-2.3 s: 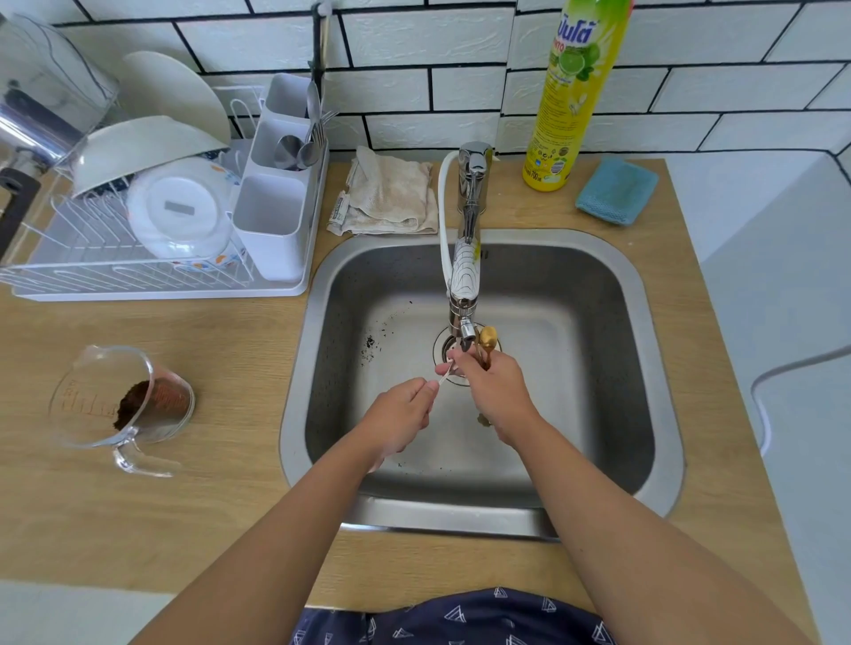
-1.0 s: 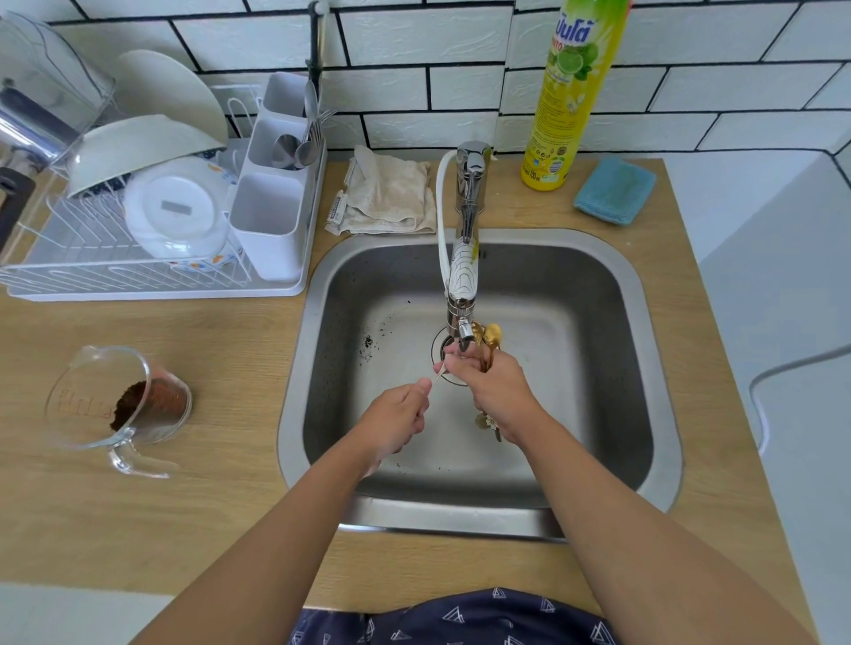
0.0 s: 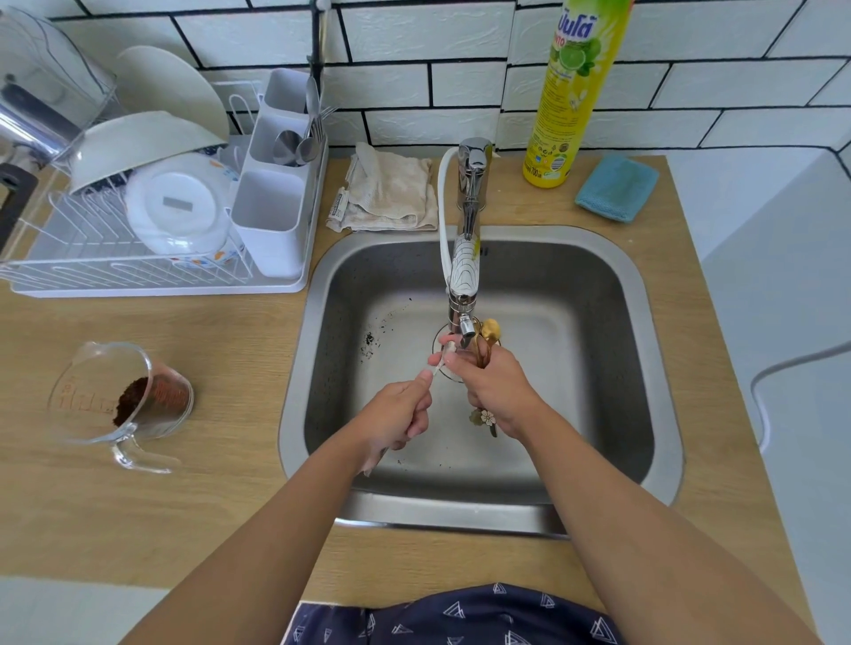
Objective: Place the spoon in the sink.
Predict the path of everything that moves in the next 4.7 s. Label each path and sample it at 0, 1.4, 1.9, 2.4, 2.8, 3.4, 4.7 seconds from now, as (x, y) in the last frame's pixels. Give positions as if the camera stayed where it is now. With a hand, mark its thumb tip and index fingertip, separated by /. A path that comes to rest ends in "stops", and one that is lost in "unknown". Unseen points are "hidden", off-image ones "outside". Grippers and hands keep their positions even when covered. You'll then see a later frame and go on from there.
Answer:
bunch of small gold and silver spoons: (484, 370) (523, 349) (492, 362) (496, 368) (467, 368) (430, 381) (426, 384)
slim silver spoon: (431, 375) (447, 366) (424, 386) hidden hidden hidden hidden
left hand: (431, 366)/(419, 408) (447, 363)/(440, 390) (411, 400)/(411, 408) (457, 363)/(449, 385) (481, 396)/(467, 391) (441, 399)/(442, 404) (436, 388)/(444, 404)
right hand: (448, 351)/(441, 343) (490, 324)/(495, 323) (460, 343)/(455, 354) (489, 337)/(464, 340) (465, 329)/(442, 334) (451, 341)/(445, 324) (461, 344)/(452, 331)

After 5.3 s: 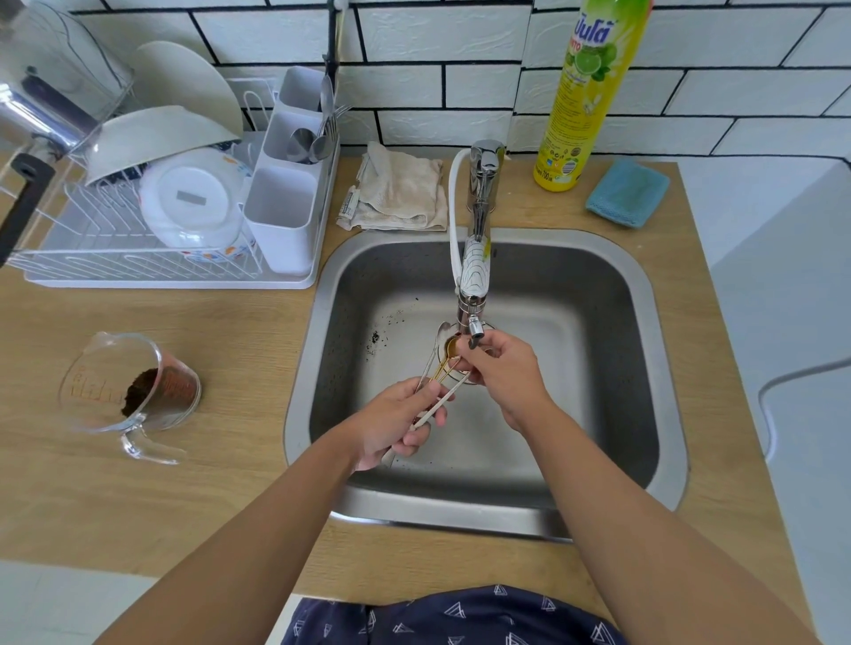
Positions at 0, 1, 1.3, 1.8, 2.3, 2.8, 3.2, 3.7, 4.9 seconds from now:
bunch of small gold and silver spoons: (431, 384) (431, 385) (432, 386) (435, 388) (492, 347) (529, 346) (466, 365) (441, 371) (450, 367)
left hand: (441, 384)/(447, 399) (437, 377)/(442, 394) (442, 384)/(447, 398) (435, 379)/(447, 399) (457, 343)/(466, 360) (498, 333)/(505, 362) (467, 359)/(465, 388) (447, 373)/(453, 387) (459, 374)/(457, 394)
right hand: (462, 342)/(459, 341) (465, 339)/(453, 338) (456, 341)/(446, 345) (479, 319)/(459, 323) (511, 322)/(496, 323) (548, 323)/(538, 325) (472, 339)/(462, 338) (473, 336)/(450, 343) (464, 338)/(456, 337)

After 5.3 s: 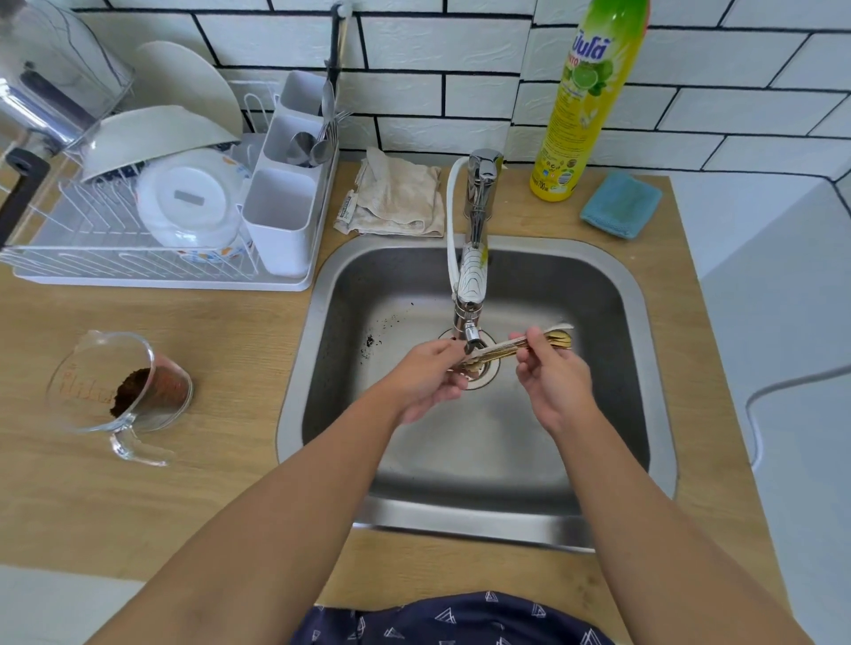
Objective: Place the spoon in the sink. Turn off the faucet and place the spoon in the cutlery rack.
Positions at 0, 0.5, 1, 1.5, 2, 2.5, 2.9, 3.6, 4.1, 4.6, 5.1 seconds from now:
bunch of small gold and silver spoons: (503, 351) (476, 370) (389, 379) (389, 370) (374, 373) (381, 372) (374, 371) (371, 410) (368, 392) (377, 352) (382, 313)
left hand: (467, 343)/(474, 356) (488, 366)/(491, 385) (401, 382)/(395, 399) (395, 373)/(385, 386) (372, 388)/(368, 381) (379, 383)/(375, 379) (377, 383)/(368, 377) (369, 399)/(368, 421) (372, 421)/(360, 409) (372, 362)/(369, 372) (386, 327)/(381, 345)
right hand: (527, 330)/(514, 336) (484, 343)/(479, 353) (481, 359)/(499, 362) (516, 400)/(527, 397) (516, 297)/(519, 292) (448, 176)/(464, 177) (532, 243)/(522, 283) (501, 431)/(522, 391) (508, 426)/(536, 385) (529, 388)/(541, 378) (556, 351)/(563, 353)

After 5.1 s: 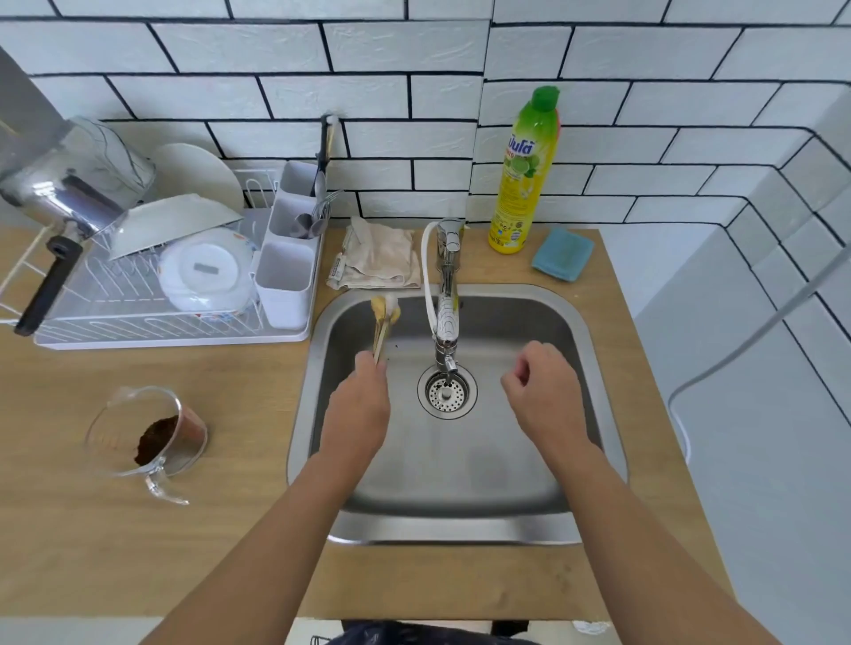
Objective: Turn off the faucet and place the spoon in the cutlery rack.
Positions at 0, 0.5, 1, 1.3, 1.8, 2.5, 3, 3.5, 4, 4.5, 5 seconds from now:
bunch of small gold and silver spoons: (376, 355) (375, 385) (375, 393) (376, 412) (370, 361) (456, 430) (481, 406) (494, 400) (487, 400) (492, 288) (316, 224)
left hand: (379, 366)/(376, 382) (374, 397)/(371, 411) (372, 397)/(368, 406) (371, 421)/(372, 430) (376, 373)/(371, 389) (473, 421)/(473, 444) (477, 415)/(461, 441) (366, 384)/(417, 403) (388, 370)/(427, 383) (283, 283)/(321, 273) (219, 213)/(248, 225)
right hand: (519, 376)/(524, 377) (515, 396)/(511, 389) (500, 412)/(505, 392) (498, 428)/(499, 394) (514, 380)/(518, 386) (471, 395)/(460, 403) (481, 385)/(469, 390) (499, 381)/(484, 391) (476, 386)/(462, 397) (488, 260)/(471, 273) (304, 220)/(295, 234)

